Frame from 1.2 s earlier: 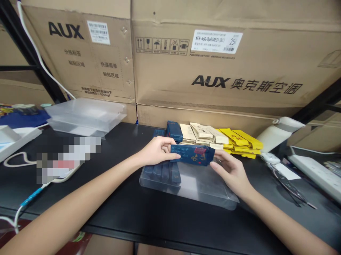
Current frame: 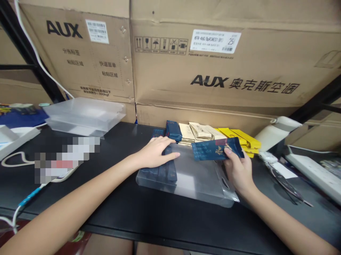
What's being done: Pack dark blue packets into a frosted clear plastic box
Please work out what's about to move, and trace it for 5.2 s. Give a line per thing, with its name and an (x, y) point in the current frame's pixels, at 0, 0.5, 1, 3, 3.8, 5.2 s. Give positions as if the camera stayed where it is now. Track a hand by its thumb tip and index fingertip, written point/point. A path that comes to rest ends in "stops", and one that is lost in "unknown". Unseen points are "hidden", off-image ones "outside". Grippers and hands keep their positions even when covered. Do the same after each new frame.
frosted clear plastic box: (186, 175) (181, 172) stops
dark blue printed packet: (217, 149) (225, 153) (231, 155) hidden (225, 170) (217, 157)
left hand: (180, 155)/(178, 144) (173, 149)/(171, 145) stops
right hand: (224, 146)/(223, 142) (233, 144)/(226, 142) (241, 138)/(226, 143) unknown

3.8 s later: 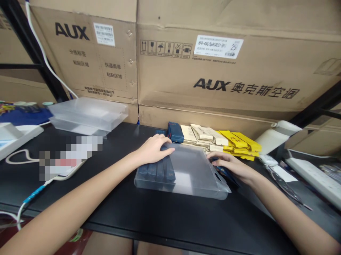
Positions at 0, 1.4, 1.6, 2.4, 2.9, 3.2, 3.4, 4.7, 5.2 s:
dark blue printed packet: (226, 172) (218, 159) (220, 160) (226, 163) (237, 178) (234, 187) hidden hidden (198, 173)
right hand: (209, 162)/(208, 159) (227, 158)/(225, 159) unknown

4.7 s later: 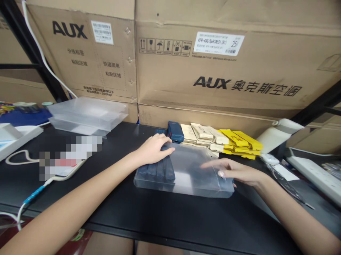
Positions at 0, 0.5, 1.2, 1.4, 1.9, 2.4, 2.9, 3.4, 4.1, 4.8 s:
dark blue printed packet: hidden (199, 172) (197, 170) (197, 169) (197, 169) (197, 168) (197, 167) (197, 166) (196, 166) (193, 166)

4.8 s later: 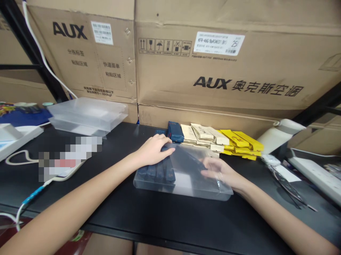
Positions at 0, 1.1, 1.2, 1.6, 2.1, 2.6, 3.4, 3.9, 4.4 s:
frosted clear plastic box: (183, 172) (187, 180) (188, 180) (188, 180) (189, 180) (190, 180) (194, 186) (197, 192) (197, 192)
dark blue printed packet: (193, 167) (191, 171) (191, 171) (193, 174) (197, 176) (196, 178) (195, 178) (194, 183) (194, 183)
left hand: (174, 149)/(172, 145) (178, 151)/(178, 149) (178, 151)/(178, 149) (178, 150)/(178, 148) (177, 150)/(178, 149) (178, 150)/(178, 149) (176, 152)/(182, 150) (169, 153)/(183, 149) (170, 153)/(182, 152)
right hand: (200, 172)/(209, 171) (196, 180)/(190, 160) (196, 178)/(190, 159) (196, 177)/(189, 160) (197, 168)/(200, 169) (204, 194)/(189, 167) (206, 184)/(191, 170) (206, 181)/(189, 173) (203, 181)/(189, 174)

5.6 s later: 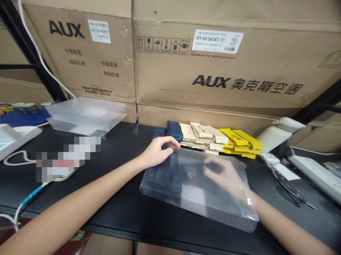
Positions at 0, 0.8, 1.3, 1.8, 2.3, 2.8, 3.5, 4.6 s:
frosted clear plastic box: (198, 188) (199, 187) (199, 187) (197, 184) (197, 187) (197, 189) (189, 184) (189, 184)
dark blue printed packet: (193, 176) (190, 173) (182, 174) (181, 174) (180, 174) (181, 175) (175, 171) (175, 170)
left hand: (170, 150)/(180, 149) (169, 149)/(179, 149) (170, 150)/(180, 150) (171, 151)/(178, 147) (173, 151)/(179, 149) (178, 154)/(180, 152) (176, 147)/(176, 134) (177, 148)/(174, 141)
right hand: (204, 166)/(204, 169) (200, 166)/(209, 175) (189, 190)/(185, 178) (189, 189)/(183, 165) (190, 188)/(184, 162) (190, 189)/(184, 162) (191, 191)/(184, 165) (191, 190)/(183, 167)

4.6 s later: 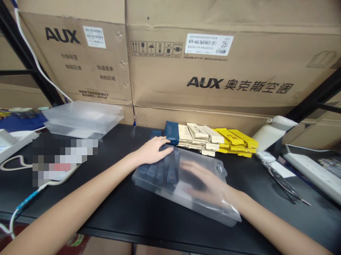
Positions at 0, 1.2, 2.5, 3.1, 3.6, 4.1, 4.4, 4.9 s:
dark blue printed packet: (157, 132) (157, 132) (153, 133) (152, 135) (151, 136) (150, 135) (150, 135) (145, 135)
left hand: (172, 149)/(171, 142) (172, 149)/(170, 139) (172, 149)/(159, 145) (170, 148)/(155, 146) stops

